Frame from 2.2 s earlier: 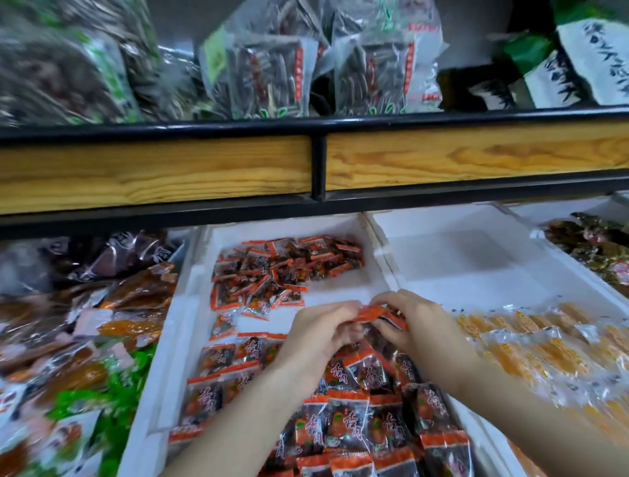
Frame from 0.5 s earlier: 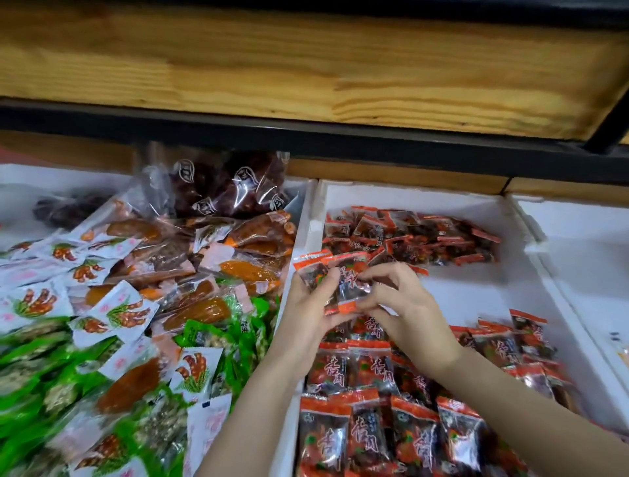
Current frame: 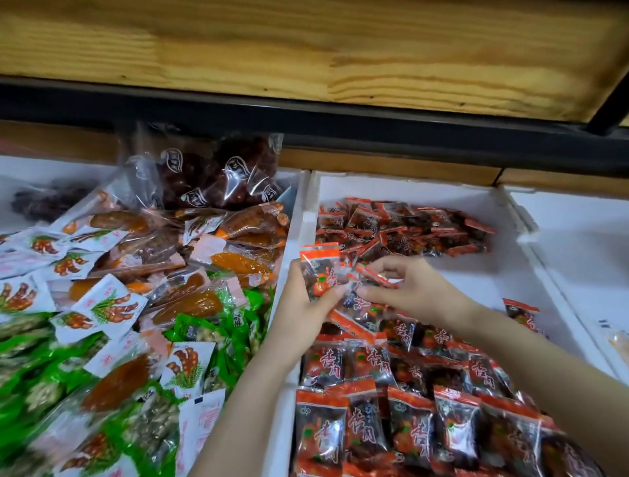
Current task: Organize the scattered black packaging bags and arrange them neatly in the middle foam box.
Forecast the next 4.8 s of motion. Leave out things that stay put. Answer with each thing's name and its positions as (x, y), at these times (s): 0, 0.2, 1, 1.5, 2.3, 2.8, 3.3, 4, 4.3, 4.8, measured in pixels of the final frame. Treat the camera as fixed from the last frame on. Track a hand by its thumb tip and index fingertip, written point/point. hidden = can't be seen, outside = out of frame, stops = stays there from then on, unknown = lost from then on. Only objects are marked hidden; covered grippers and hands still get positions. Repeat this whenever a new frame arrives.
black snack packet with orange edges: (320, 270) (293, 259) (301, 261) (292, 260) (300, 267) (330, 268) (409, 295) (398, 321) stops
black snack packet with orange edges: (362, 300) (368, 273) hidden hidden hidden hidden hidden hidden hidden hidden
black snack packet with orange edges: hidden hidden hidden hidden (369, 295) (365, 314) stops
left hand: (345, 287)/(332, 262) (313, 268)/(303, 253) (312, 265)/(310, 254) (302, 262)/(303, 253) (312, 268)/(299, 253) (334, 278)/(331, 256) (387, 331)/(385, 304) (385, 312)/(382, 294) (374, 270)/(361, 262) (384, 270)/(365, 253)
right hand: (354, 290)/(355, 280) (368, 264)/(362, 268) (345, 271)/(341, 269) (323, 298)/(327, 260) (361, 288)/(365, 283) (364, 269)/(359, 261) (404, 280)/(406, 284) (399, 273)/(396, 260) (380, 259)/(384, 244) (403, 259)/(407, 248)

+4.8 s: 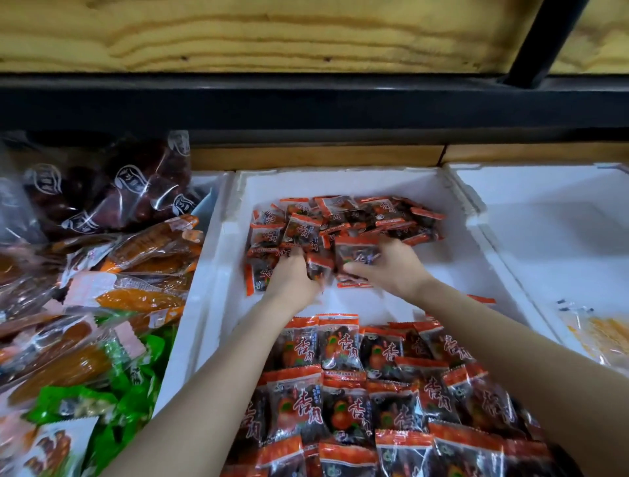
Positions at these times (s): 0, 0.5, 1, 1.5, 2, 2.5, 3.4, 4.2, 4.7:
black snack packet with orange edges: (356, 259) (381, 330) (380, 345) stops
black snack packet with orange edges: (317, 268) (332, 267) (340, 283) (430, 296) (410, 315) (419, 339) stops
left hand: (326, 278)/(304, 260) (345, 270)/(331, 259) (350, 280)/(340, 269) (413, 336)/(399, 293) (380, 359)/(387, 314) (395, 349)/(400, 307) (438, 463)/(439, 381) outside outside
right hand: (343, 265)/(349, 250) (372, 320)/(374, 311) (373, 331)/(369, 310) (426, 290)/(427, 270) (407, 298)/(400, 292) (409, 320)/(397, 297) outside/(431, 417) outside outside

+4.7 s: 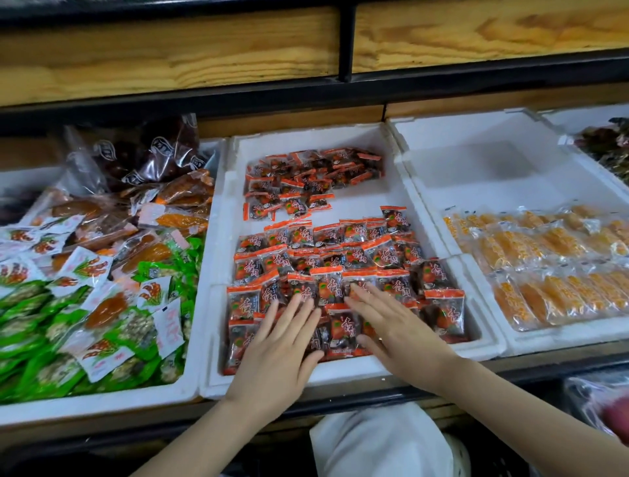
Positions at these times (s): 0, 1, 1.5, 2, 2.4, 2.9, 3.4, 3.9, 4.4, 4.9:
bunch of black and orange snack packets: hidden hidden hidden (299, 208) (295, 201) (298, 199) (248, 205) (244, 208) (245, 217) (263, 256)
black snack packet with orange edges: hidden hidden hidden hidden hidden hidden hidden hidden (278, 174) (295, 240)
left hand: (321, 345)/(311, 325) (306, 339)/(311, 300) (296, 207)/(293, 189) (308, 219)/(304, 196) (302, 204)/(292, 191) (298, 181)/(307, 187) (259, 192)/(248, 185) (250, 193)/(233, 186) (253, 198)/(238, 197) (284, 235)/(269, 225)
right hand: (349, 335)/(340, 293) (345, 326)/(334, 285) (330, 207)/(327, 185) (310, 208)/(306, 186) (328, 187)/(320, 171) (302, 218)/(302, 174) (283, 193)/(278, 177) (276, 205)/(265, 196) (281, 176)/(275, 167) (290, 256)/(284, 229)

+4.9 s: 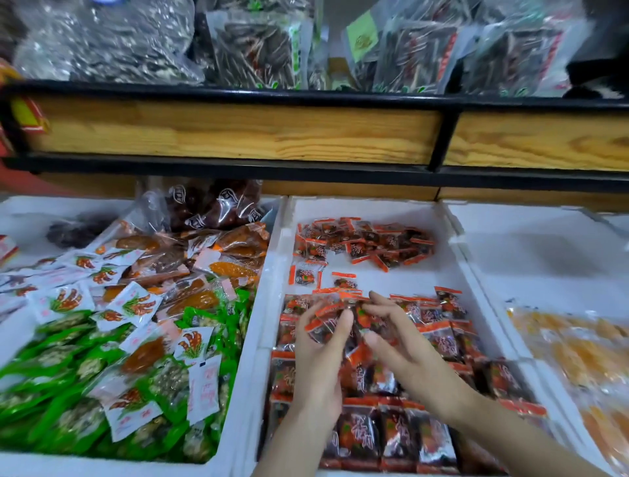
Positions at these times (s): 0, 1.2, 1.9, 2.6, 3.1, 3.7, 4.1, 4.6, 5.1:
bunch of black and orange snack packets: (329, 329) (432, 464) outside outside outside outside outside outside outside
black snack packet with orange edges: (370, 320) hidden hidden hidden hidden hidden outside (489, 457) (490, 458)
left hand: (359, 313)/(335, 296) (479, 460)/(395, 379) outside/(408, 392) outside/(405, 416) outside/(413, 421) (479, 450)/(480, 450) (477, 454)/(475, 434) (486, 462)/(482, 440) (475, 458)/(476, 449)
right hand: (363, 338)/(358, 305) (551, 444)/(543, 390) (549, 446)/(531, 385) (542, 448)/(559, 407) (543, 445)/(532, 399) outside/(476, 453) outside/(481, 445) (471, 474)/(479, 419) outside/(465, 421)

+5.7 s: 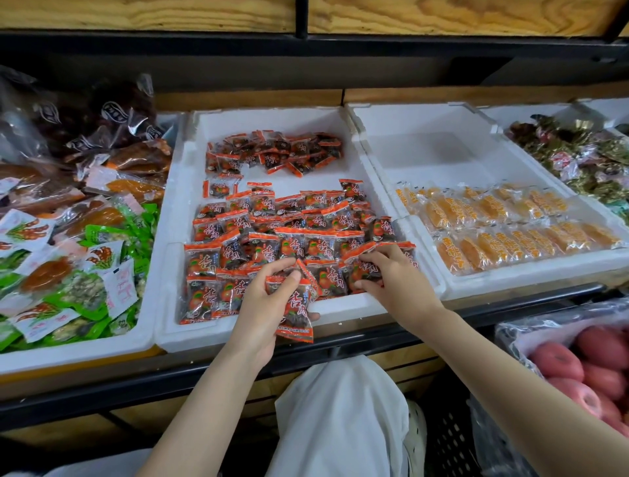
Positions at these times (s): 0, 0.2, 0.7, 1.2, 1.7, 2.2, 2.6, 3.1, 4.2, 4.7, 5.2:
bunch of black and orange snack packets: (296, 305) (299, 307) (319, 305) (293, 298) (299, 291) (309, 274) (302, 279) (302, 279) hidden hidden hidden
black snack packet with orange edges: hidden hidden (338, 277) (333, 272) (337, 298) (336, 271) (332, 277) (332, 277) hidden hidden hidden
bunch of black and orange snack packets: hidden hidden hidden hidden hidden hidden hidden hidden (314, 154) (303, 150) (267, 155)
left hand: (304, 265)/(304, 253) (306, 265)/(308, 253) (333, 256)/(331, 249) (288, 264)/(285, 263) (321, 266)/(310, 250) (320, 248)/(304, 233) (307, 285)/(299, 250) (310, 291)/(316, 251) (311, 163)/(306, 138) (290, 145)/(289, 136) (255, 145)/(269, 138)
right hand: (358, 279)/(362, 251) (371, 292)/(375, 267) (330, 273)/(327, 262) (356, 259)/(354, 268) (336, 299)/(345, 302) (337, 269)/(343, 245) (330, 283)/(321, 238) (335, 285)/(320, 249) (332, 162)/(324, 132) (319, 142)/(319, 131) (275, 176)/(272, 163)

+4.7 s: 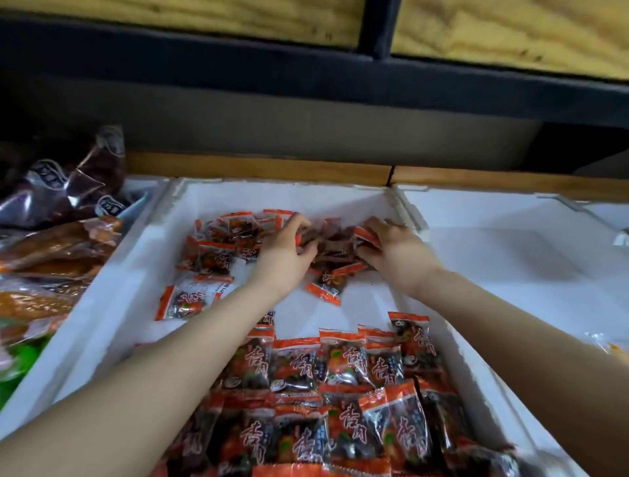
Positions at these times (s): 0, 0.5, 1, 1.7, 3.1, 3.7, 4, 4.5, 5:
bunch of black and orange snack packets: (332, 251) (262, 286) (233, 290) (242, 294) (169, 388) outside outside outside hidden
black snack packet with orange edges: hidden hidden hidden (352, 268) (323, 443) outside outside hidden hidden
left hand: (312, 241)/(312, 227) (243, 261)/(273, 247) (259, 304)/(256, 265) (261, 297)/(255, 276) (209, 395)/(194, 340) outside outside outside unknown
right hand: (359, 242)/(360, 224) (274, 331)/(268, 313) (311, 281)/(305, 269) (351, 262)/(351, 266) outside/(310, 452) outside outside unknown

